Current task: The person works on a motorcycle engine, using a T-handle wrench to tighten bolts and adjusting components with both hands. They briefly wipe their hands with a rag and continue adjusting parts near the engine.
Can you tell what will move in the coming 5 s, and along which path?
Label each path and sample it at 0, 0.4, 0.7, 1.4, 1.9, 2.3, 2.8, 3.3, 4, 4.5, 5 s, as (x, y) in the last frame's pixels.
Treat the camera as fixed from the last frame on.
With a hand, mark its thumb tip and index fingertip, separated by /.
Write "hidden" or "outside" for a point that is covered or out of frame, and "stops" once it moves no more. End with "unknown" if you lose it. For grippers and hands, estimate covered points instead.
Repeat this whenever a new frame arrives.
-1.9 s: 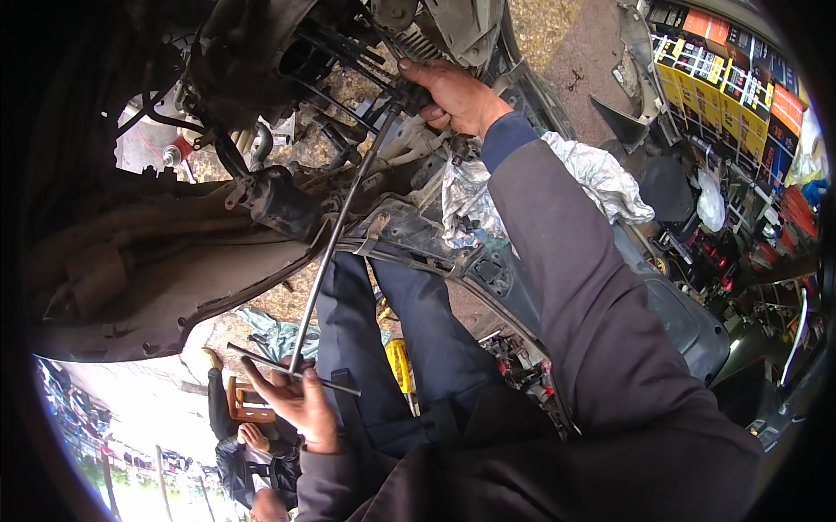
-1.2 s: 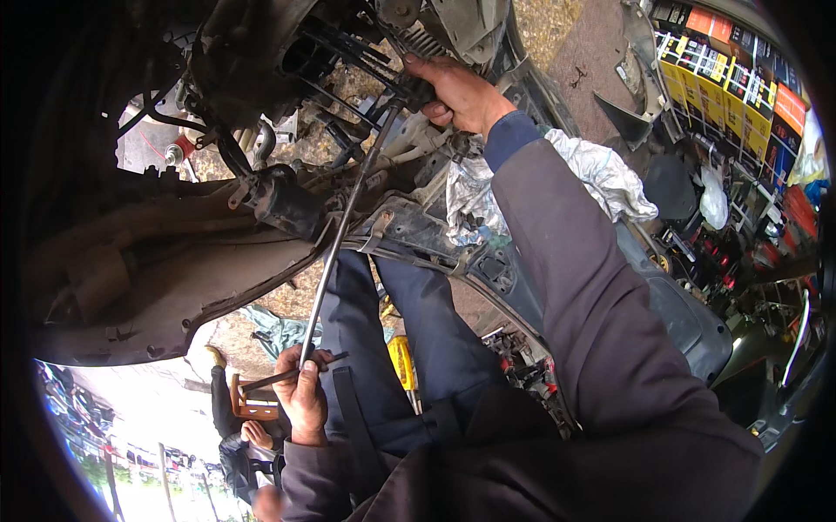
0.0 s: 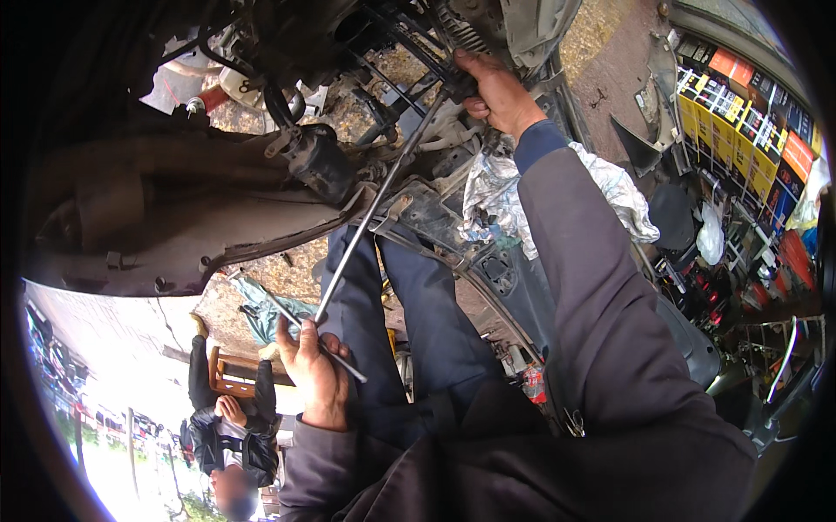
T-handle socket wrench: (368, 217) (362, 221) (354, 230) (328, 250) (326, 249) (333, 247) (335, 241) (382, 241) (455, 200) (463, 207) (463, 207)
small dark metal engine part: (460, 84) (459, 78) (466, 78) (467, 75) (469, 73) (467, 73) (466, 74) (500, 132) (572, 153) (563, 154) (563, 154)
left hand: (304, 323)/(296, 310) (308, 343)/(318, 326) (281, 329)/(312, 308) (297, 307)/(288, 269) (294, 280)/(295, 268) (299, 276)/(304, 274) (296, 273)/(302, 270) (329, 271)/(340, 279) (430, 206)/(445, 214) (429, 225)/(435, 230) (415, 231)/(422, 230)
right hand: (459, 52)/(459, 66) (461, 49)/(459, 61) (464, 48)/(457, 61) (463, 48)/(465, 64) (465, 46)/(467, 63) (464, 46)/(465, 62) (465, 47)/(466, 64) (505, 104)/(502, 120) (562, 151)/(584, 148) (414, 72)/(419, 52) (390, 38)/(393, 31)

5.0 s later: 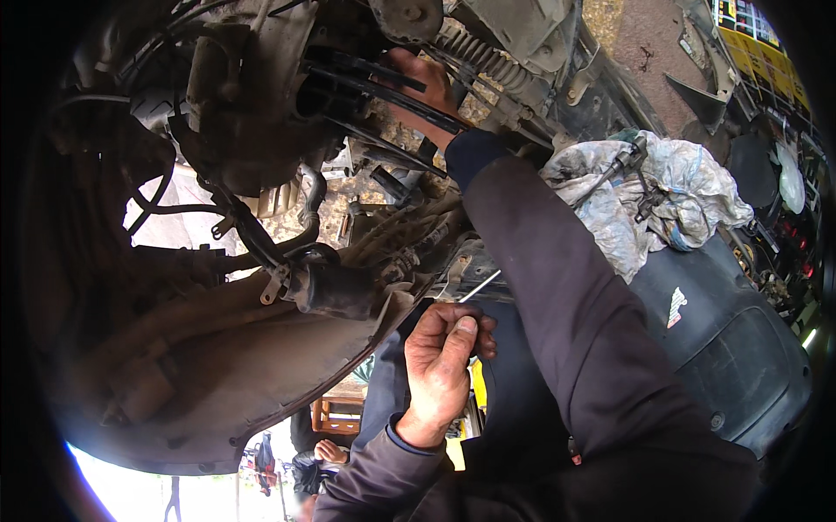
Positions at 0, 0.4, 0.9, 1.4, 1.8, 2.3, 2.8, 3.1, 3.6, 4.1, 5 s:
engine timing chain: (372, 78) (367, 79) (403, 99) (383, 90) (360, 105) (356, 103) (354, 100) (356, 101) (364, 84) (371, 78) (380, 77)
left hand: (466, 321)/(475, 317) (464, 318)/(473, 314) (453, 309)/(464, 300) (347, 107)/(370, 109) (324, 105)/(337, 94) (325, 107)/(333, 101) (326, 108)/(338, 89) (325, 111)/(336, 92) (342, 90)/(352, 88) (351, 75)/(362, 81) (372, 65)/(371, 66)
right hand: (382, 77)/(382, 66) (379, 82)/(379, 68) (440, 119)/(442, 99) (412, 114)/(411, 89) (396, 120)/(391, 83) (392, 120)/(394, 94) (383, 118)/(383, 92) (384, 117)/(388, 97) (388, 108)/(391, 107) (400, 93)/(401, 85) (402, 91)/(409, 84)

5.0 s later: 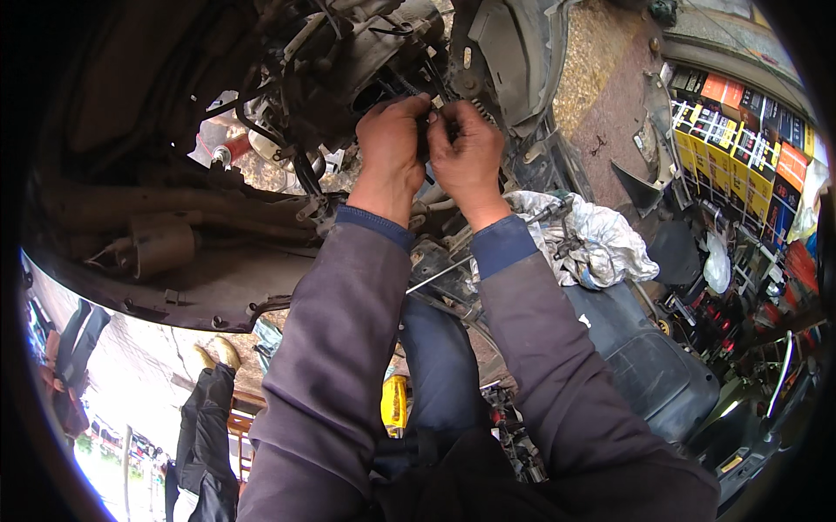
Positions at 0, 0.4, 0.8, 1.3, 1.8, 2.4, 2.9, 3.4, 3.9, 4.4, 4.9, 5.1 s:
engine timing chain: (428, 107) (410, 116) (408, 119) (430, 115) (428, 118) (412, 117) (368, 122) (362, 121) (378, 124) (366, 123) (361, 118) (359, 124)
left hand: (422, 96)/(420, 97) (396, 107)/(397, 113) (391, 110)/(393, 115) (413, 118)/(423, 103) (417, 124)/(411, 115) (390, 131)/(368, 123) (339, 133)/(332, 110) (339, 123)/(333, 117) (349, 129)/(332, 121) (347, 133)/(347, 128) (337, 111)/(335, 110) (339, 112)/(336, 111)
right hand: (437, 120)/(442, 118) (423, 142)/(422, 125) (419, 145)/(417, 128) (439, 131)/(441, 121) (436, 133)/(439, 121) (423, 130)/(429, 115) (411, 105)/(405, 108) (388, 118)/(390, 113) (396, 136)/(416, 133) (375, 147)/(369, 132) (372, 139)/(364, 144) (372, 138)/(369, 139)

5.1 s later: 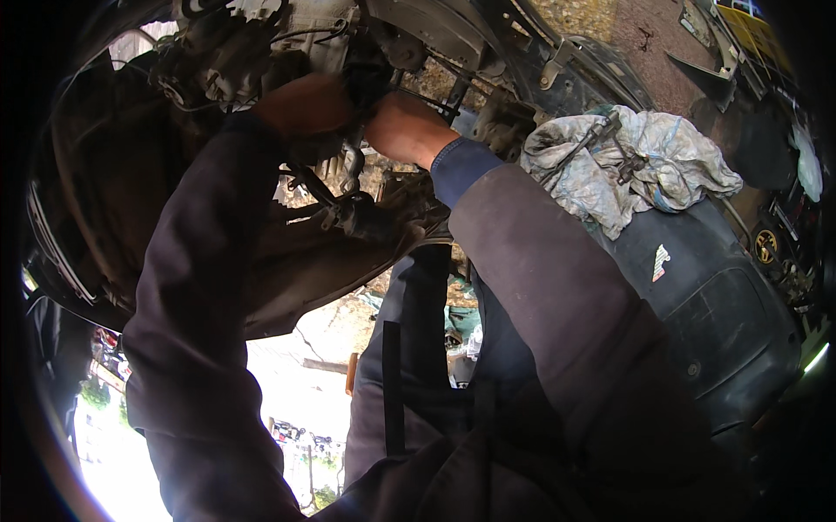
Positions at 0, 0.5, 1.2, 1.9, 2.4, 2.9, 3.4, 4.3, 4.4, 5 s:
T-handle socket wrench: (554, 170) (554, 170) (554, 170) (554, 170) (554, 170) (539, 216) (541, 279) (613, 281) (612, 281) (573, 287)
engine timing chain: (358, 120) (396, 90) (402, 76) hidden hidden hidden hidden hidden hidden hidden
left hand: (335, 119)/(334, 117) (383, 98)/(394, 77) (387, 79)/(385, 65) (380, 78)/(383, 65) (381, 95)/(389, 86) (381, 98)/(386, 90) (386, 96)/(391, 84) (378, 60)/(373, 53) (379, 62)/(374, 54) (378, 83)/(369, 76)
right hand: (372, 128)/(375, 127) (402, 98)/(402, 93) (412, 85)/(412, 79) (545, 160)/(547, 156) (544, 177)/(551, 181) (538, 187)/(551, 187) (539, 224)/(536, 230) (637, 256)/(612, 255) (632, 255)/(609, 253) (589, 298)/(587, 270)

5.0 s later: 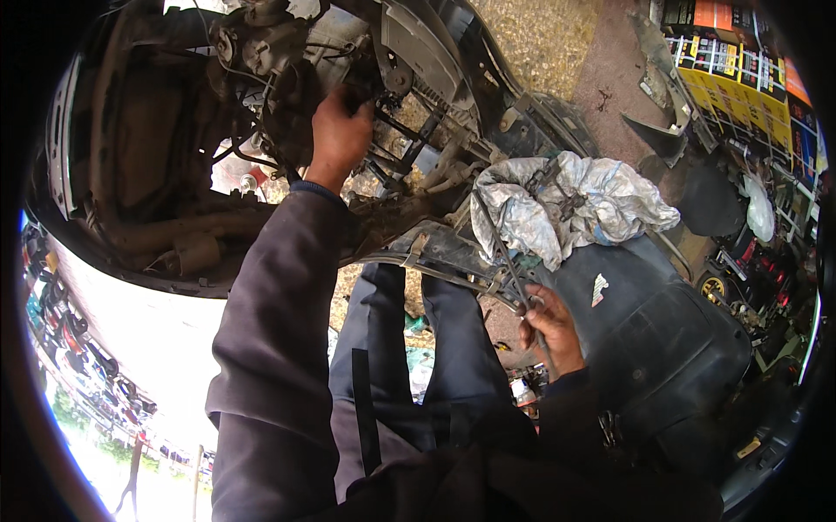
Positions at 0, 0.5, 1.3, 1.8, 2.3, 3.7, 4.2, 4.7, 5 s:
T-handle socket wrench: (516, 283) (508, 285) (499, 255) (516, 235) hidden hidden hidden (507, 190) (506, 218)
engine timing chain: hidden hidden (386, 112) (399, 115) (386, 110) (406, 118) (408, 126) (403, 130) (394, 132)
left hand: (369, 103)/(362, 96) (367, 122)/(360, 106) (438, 152)/(439, 135) (458, 153)/(453, 140) (455, 138)/(440, 121) (433, 197)/(433, 191) (417, 139)/(419, 136) (407, 139)/(405, 139) (404, 146)/(399, 148)
right hand: (530, 313)/(529, 291) (512, 340)/(506, 343) (497, 308)/(504, 302) (517, 286)/(525, 278) (433, 149)/(441, 117) (433, 137)/(436, 133) (432, 146)/(430, 137) (426, 156)/(427, 148) (505, 209)/(515, 201)

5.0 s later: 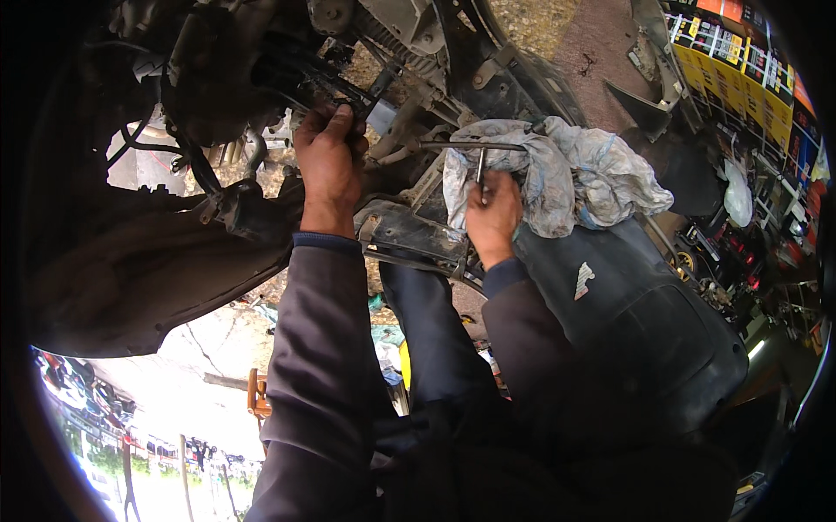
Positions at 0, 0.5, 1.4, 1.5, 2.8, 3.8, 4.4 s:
T-handle socket wrench: (477, 196) (487, 219) (459, 273) (454, 274) (520, 232) (493, 212) (493, 212)
engine timing chain: (333, 89) (309, 96) (293, 106) (296, 102) (314, 103) stops
left hand: (346, 107)/(339, 110) (311, 113)/(316, 114) (274, 116)/(287, 118) (281, 117)/(292, 117) (317, 119)/(327, 119) (310, 119)/(311, 117) (313, 118)/(315, 117)
right hand: (475, 183)/(488, 174) (478, 213)/(482, 212) (466, 297)/(446, 277) (460, 306)/(434, 290) (513, 255)/(497, 253) (545, 169)/(551, 161) (561, 168)/(565, 170)

